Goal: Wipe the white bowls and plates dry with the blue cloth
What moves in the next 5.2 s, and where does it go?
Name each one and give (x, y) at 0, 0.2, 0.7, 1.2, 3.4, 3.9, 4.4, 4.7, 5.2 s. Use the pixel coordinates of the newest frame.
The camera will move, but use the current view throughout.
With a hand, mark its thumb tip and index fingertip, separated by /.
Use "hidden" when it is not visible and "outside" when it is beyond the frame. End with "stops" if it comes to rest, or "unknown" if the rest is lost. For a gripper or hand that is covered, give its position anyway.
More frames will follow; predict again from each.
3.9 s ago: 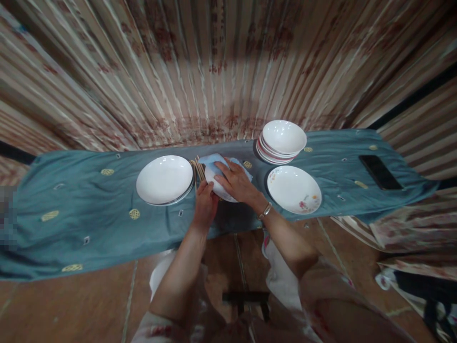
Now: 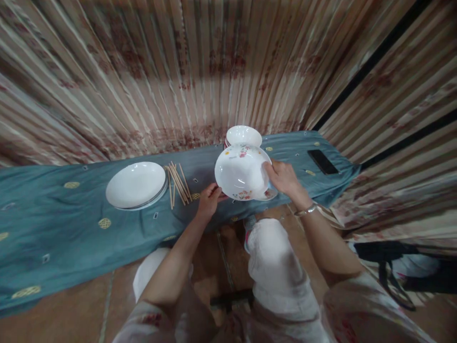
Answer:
white plate with floral pattern: (243, 172) (257, 179) (262, 183) stops
plain white plate: (136, 185) (136, 185) (136, 185) (136, 185) (135, 186) (140, 187) (138, 187) (137, 184) (171, 175)
light blue cloth: hidden hidden hidden hidden (175, 174) (167, 173) (165, 171) (166, 168) (202, 167)
left hand: (224, 187)/(224, 187) (236, 188)/(235, 190) (246, 190)/(243, 191) (246, 189)/(240, 183) (141, 192)/(126, 182) unknown
right hand: (265, 164)/(265, 172) (278, 174)/(280, 185) (278, 183)/(286, 193) (277, 184)/(285, 191) (180, 173)/(181, 174) (164, 177)/(169, 176) (166, 177)/(167, 177) (168, 174)/(168, 174) (200, 171)/(199, 169)

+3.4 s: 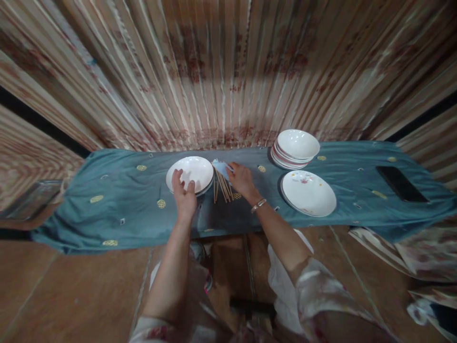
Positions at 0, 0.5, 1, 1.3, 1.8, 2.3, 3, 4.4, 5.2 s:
plain white plate: (190, 174) (191, 176) (190, 176) (190, 173) (220, 170) (243, 177) (243, 185) (245, 186) (247, 184)
light blue cloth: (221, 169) (213, 166) (212, 165) (215, 162) (248, 165) (266, 187) (264, 182) (243, 183) (229, 190)
right hand: (227, 168)/(226, 169) (211, 170)/(214, 170) (213, 170)/(212, 171) (216, 168)/(215, 168) (246, 170)/(244, 167) (266, 178)/(263, 177) (264, 184)/(262, 181) (251, 191)/(246, 189) (237, 201)/(226, 197)

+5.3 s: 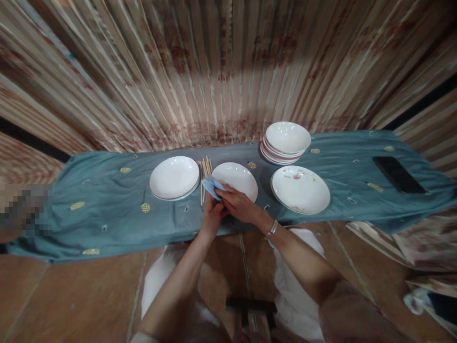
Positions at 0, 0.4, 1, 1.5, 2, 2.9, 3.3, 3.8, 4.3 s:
light blue cloth: (212, 188) (214, 173) (228, 164) (234, 167) (241, 176) (241, 191) (233, 201) (226, 195) (218, 177)
right hand: (223, 200)/(210, 191) (221, 190)/(213, 173) (232, 179)/(228, 163) (240, 182)/(237, 168) (246, 188)/(244, 177) (249, 203)/(246, 205) (236, 210)/(230, 208) (224, 201)/(221, 206) (219, 192)/(215, 187)

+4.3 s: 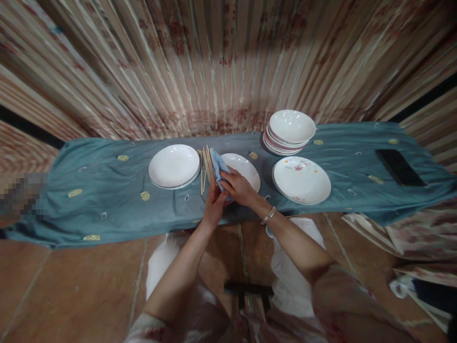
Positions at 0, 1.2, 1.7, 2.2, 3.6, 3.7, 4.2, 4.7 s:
light blue cloth: (218, 167) (233, 165) (240, 174) (236, 184) (232, 164) (233, 163) (238, 169) (239, 182)
right hand: (220, 181)/(215, 176) (236, 179)/(234, 168) (243, 187)/(240, 178) (245, 194)/(236, 191) (236, 176)/(231, 163) (237, 176)/(233, 163) (244, 184)/(239, 172) (247, 193)/(241, 190)

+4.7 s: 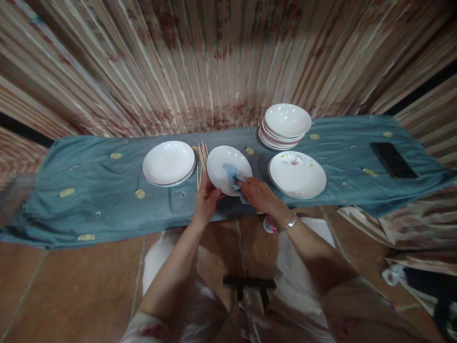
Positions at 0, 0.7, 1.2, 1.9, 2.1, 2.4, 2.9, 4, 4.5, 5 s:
light blue cloth: (235, 178) (225, 187) (205, 168) (227, 152) (235, 155) (241, 162) (249, 166) (235, 194) (218, 187) (214, 176)
left hand: (223, 188)/(210, 167) (223, 188)/(215, 168) (222, 191)/(219, 169) (226, 190)/(211, 167) (225, 190)/(210, 167) (226, 190)/(211, 166) (225, 190)/(211, 166) (223, 189)/(210, 166) (214, 184)/(213, 170) (210, 183)/(211, 171)
right hand: (243, 189)/(237, 186) (231, 193)/(221, 190) (222, 187)/(203, 172) (233, 158)/(224, 144) (240, 159)/(235, 147) (245, 163)/(241, 154) (251, 174)/(246, 174) (232, 197)/(230, 201) (214, 184)/(211, 184) (211, 180)/(209, 185)

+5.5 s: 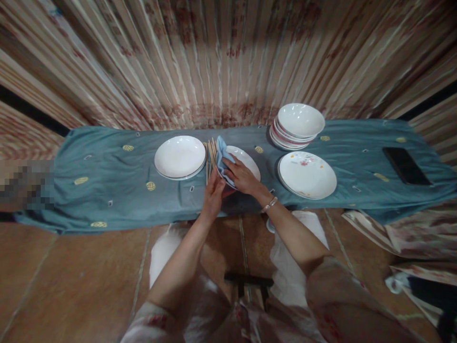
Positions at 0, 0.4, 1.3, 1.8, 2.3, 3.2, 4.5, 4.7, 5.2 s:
light blue cloth: (224, 157) (226, 156) (241, 172) (229, 176) (226, 161) (228, 178) (240, 154) (242, 157) (238, 173)
right hand: (223, 171)/(218, 159) (225, 171)/(225, 158) (245, 185)/(240, 178) (242, 189)/(228, 180) (234, 174)/(228, 161) (240, 190)/(229, 182) (245, 168)/(240, 157) (249, 173)/(243, 164) (249, 187)/(239, 182)

